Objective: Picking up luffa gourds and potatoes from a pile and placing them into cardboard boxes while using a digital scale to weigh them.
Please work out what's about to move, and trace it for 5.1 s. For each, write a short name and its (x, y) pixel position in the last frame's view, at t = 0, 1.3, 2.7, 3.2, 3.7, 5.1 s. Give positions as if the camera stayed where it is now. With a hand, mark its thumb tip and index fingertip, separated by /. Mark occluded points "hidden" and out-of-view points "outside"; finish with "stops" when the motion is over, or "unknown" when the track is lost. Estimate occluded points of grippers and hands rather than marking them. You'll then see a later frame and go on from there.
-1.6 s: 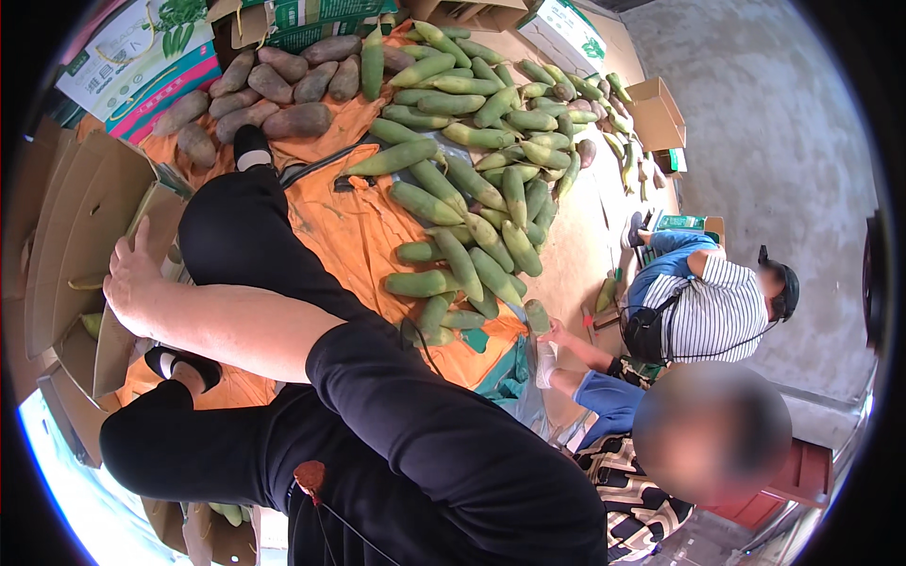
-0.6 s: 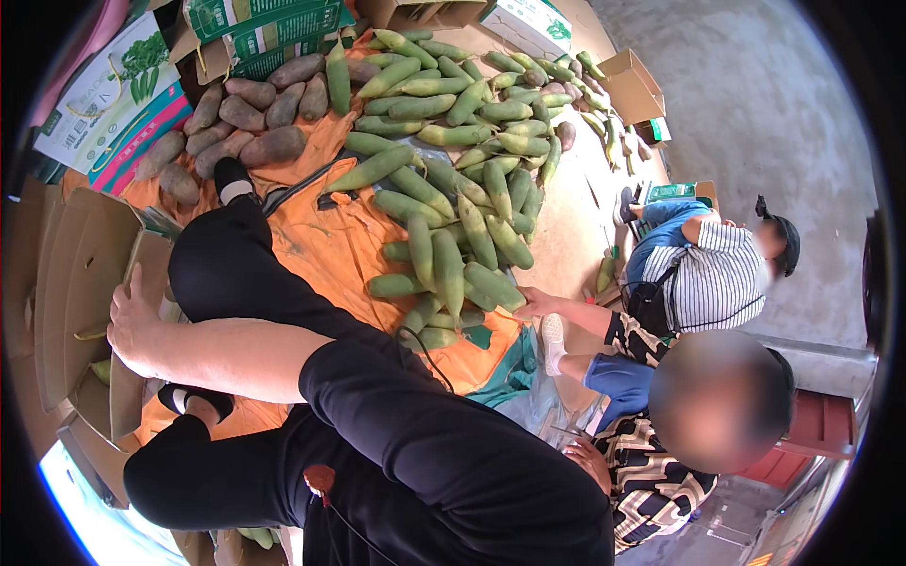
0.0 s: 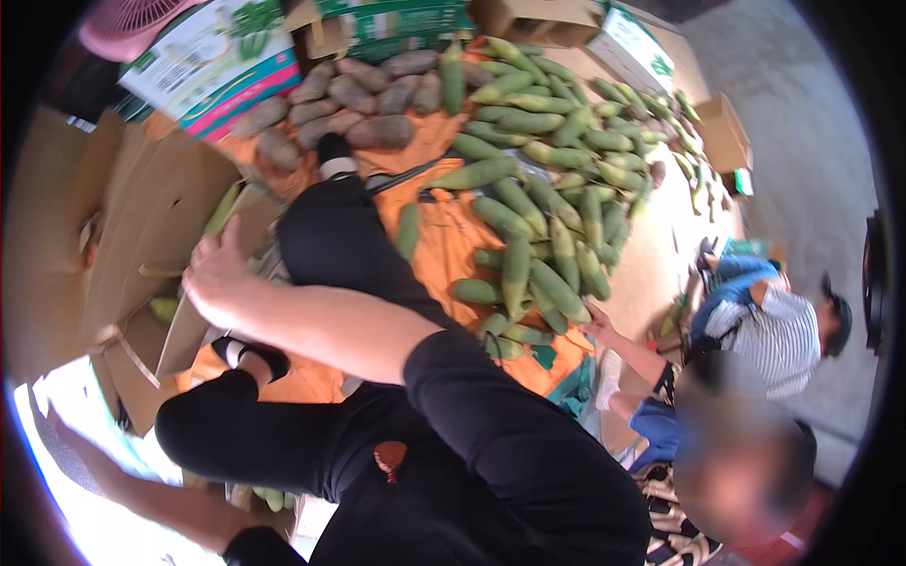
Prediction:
green luffa gourd: hidden (422, 268) (451, 265) (446, 239) (450, 214) (237, 224)
right hand: (198, 293)/(199, 279) (431, 224)/(436, 216) (433, 323)/(419, 313) (446, 257)/(440, 253) (461, 198)/(458, 193) (179, 171)/(210, 166)

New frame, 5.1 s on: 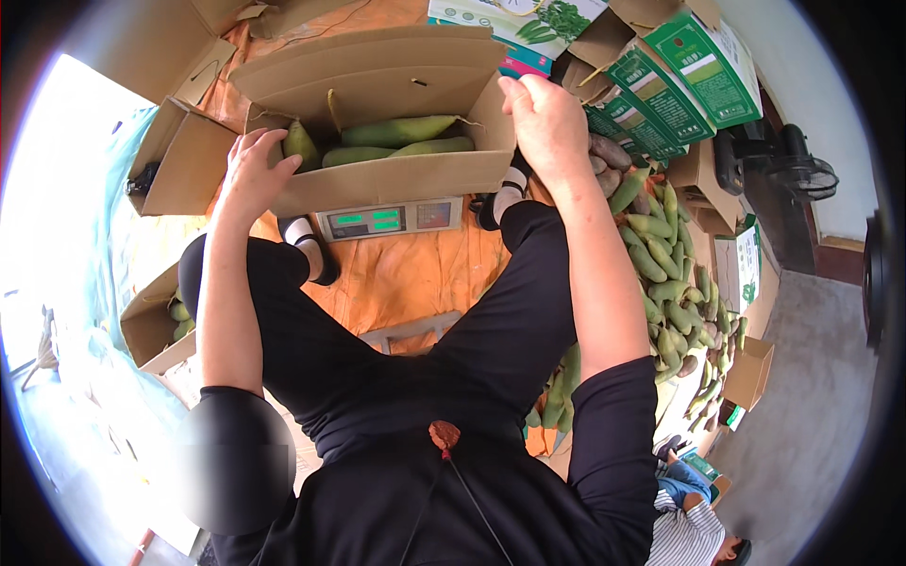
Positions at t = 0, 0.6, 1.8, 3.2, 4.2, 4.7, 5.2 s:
left hand: (290, 160)/(280, 132) (297, 157)/(287, 128) (289, 160)/(285, 131) (269, 167)/(270, 139) (272, 167)/(274, 138) (282, 158)/(283, 129) (279, 155)/(281, 128)
right hand: (497, 84)/(512, 107) (527, 113)/(530, 94) (581, 118)/(574, 107) (580, 194)/(582, 190) (650, 216)/(650, 212) (547, 277)/(548, 276) (504, 307)/(498, 303)

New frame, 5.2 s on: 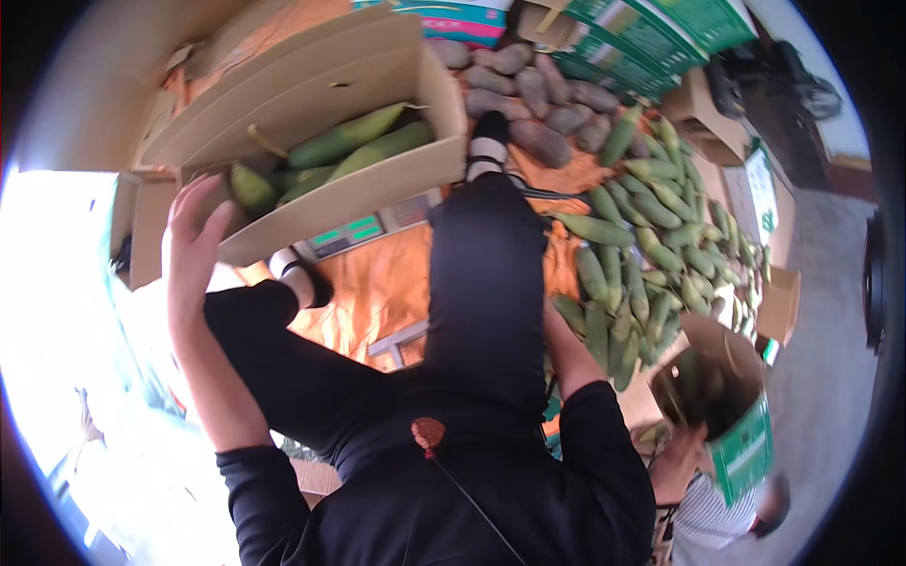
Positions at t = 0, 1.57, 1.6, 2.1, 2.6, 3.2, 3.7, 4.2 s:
open cardboard box with long flaps: (314, 141) (310, 137) (312, 136) (314, 140) (298, 153) (316, 138) (303, 142) (314, 144)
left hand: (216, 215)/(211, 184) (225, 191)/(221, 168) (225, 191)/(221, 168) (230, 194)/(225, 169) (222, 202)/(215, 177) (229, 192)/(224, 168) (224, 196)/(221, 173) (236, 198)/(230, 172)
right hand: (515, 284)/(508, 281) (576, 296)/(576, 294) (587, 298)/(586, 295) (600, 334)/(604, 335) (588, 322)/(589, 329) (604, 334)/(604, 333) (602, 313)/(599, 311) (608, 306)/(604, 305)

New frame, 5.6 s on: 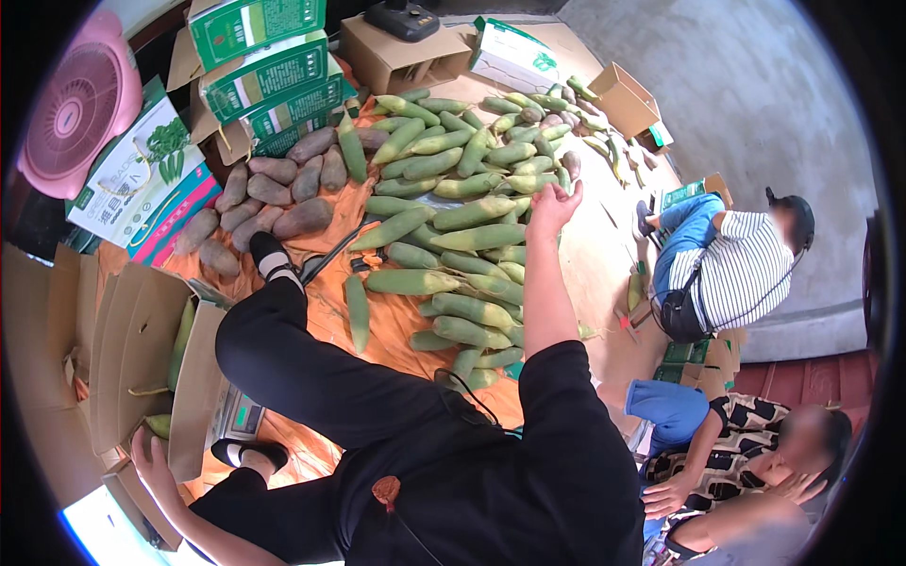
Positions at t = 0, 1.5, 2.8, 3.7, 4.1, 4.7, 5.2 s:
green luffa gourd with thin stem: (408, 282) (414, 279) (396, 234) (409, 284) (406, 284) (391, 286) hidden
left hand: (151, 440)/(140, 427) (155, 449)/(142, 437) (154, 446)/(131, 451) (158, 460)/(140, 460) (157, 459)/(139, 461) (157, 458)/(140, 457) (157, 455)/(139, 451)
right hand: (543, 188)/(574, 183) (476, 300)/(477, 301) (418, 237)/(414, 234) (457, 292)/(463, 279) (448, 288)/(450, 285) (393, 329)/(393, 324) (410, 296)/(407, 290)

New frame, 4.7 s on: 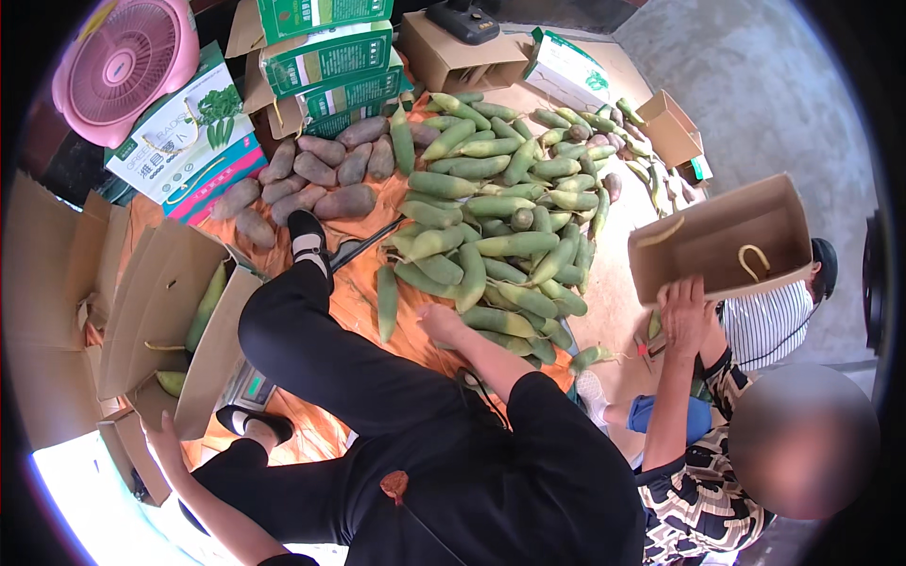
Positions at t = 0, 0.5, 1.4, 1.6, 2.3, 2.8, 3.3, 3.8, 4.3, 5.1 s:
open cardboard box with long flaps: (177, 325) (181, 324) (179, 331) (185, 321) (185, 328) (185, 329) (184, 344) (186, 327) (185, 340) (183, 340)
green luffa gourd with yellowish end: hidden hidden (442, 238) (431, 223) (470, 238) (356, 174) (170, 340) (195, 341) stops
left hand: (161, 414)/(143, 409) (161, 410)/(143, 404) (166, 417)/(143, 409) (168, 410)/(146, 405) (164, 403)/(140, 407) (165, 402)/(141, 404) (165, 408)/(140, 401) (163, 413)/(145, 416) (168, 423)/(175, 432) (173, 418)/(179, 433)
right hand: (419, 322)/(420, 318) (442, 292)/(439, 286) (415, 266)/(415, 264) (434, 255)/(435, 253) (496, 205)/(489, 202) (400, 119)/(387, 134) (150, 285)/(149, 292) (208, 241)/(218, 216) (232, 252)/(241, 250) (225, 249)/(234, 248)

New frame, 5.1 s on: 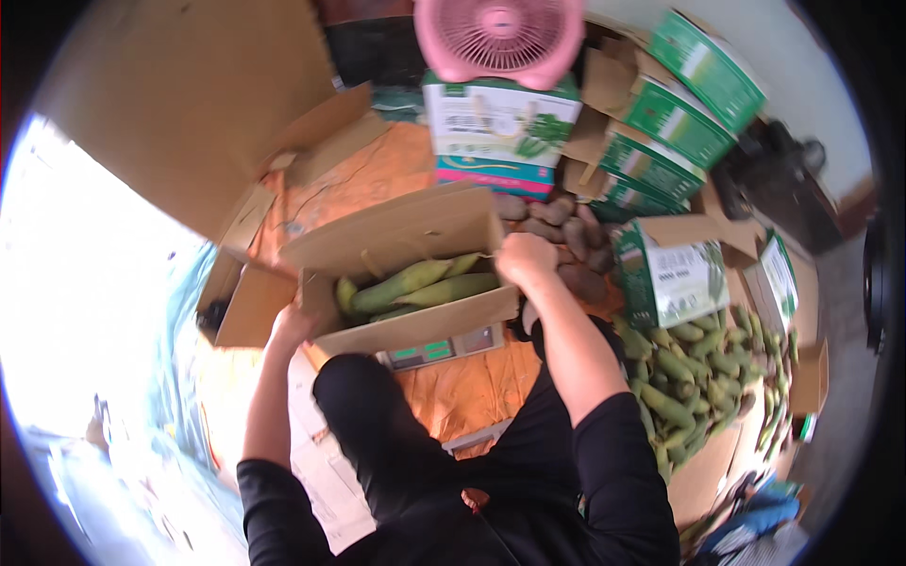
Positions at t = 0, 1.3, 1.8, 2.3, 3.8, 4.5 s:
open cardboard box with long flaps: (403, 276) (344, 539) (348, 510) hidden hidden hidden
green and white carton: (672, 272) (672, 272) (672, 272) (672, 272) (675, 280) (503, 249)
left hand: (324, 313)/(316, 327) (270, 531)/(268, 528) (237, 478)/(230, 473) (270, 355)/(266, 337) (416, 319)/(420, 310) (388, 292)/(379, 268)
right hand: (512, 254)/(516, 258) (344, 498)/(346, 492) (345, 287)/(352, 282) (580, 239)/(584, 236) (726, 283)/(732, 296) (457, 269)/(467, 277)

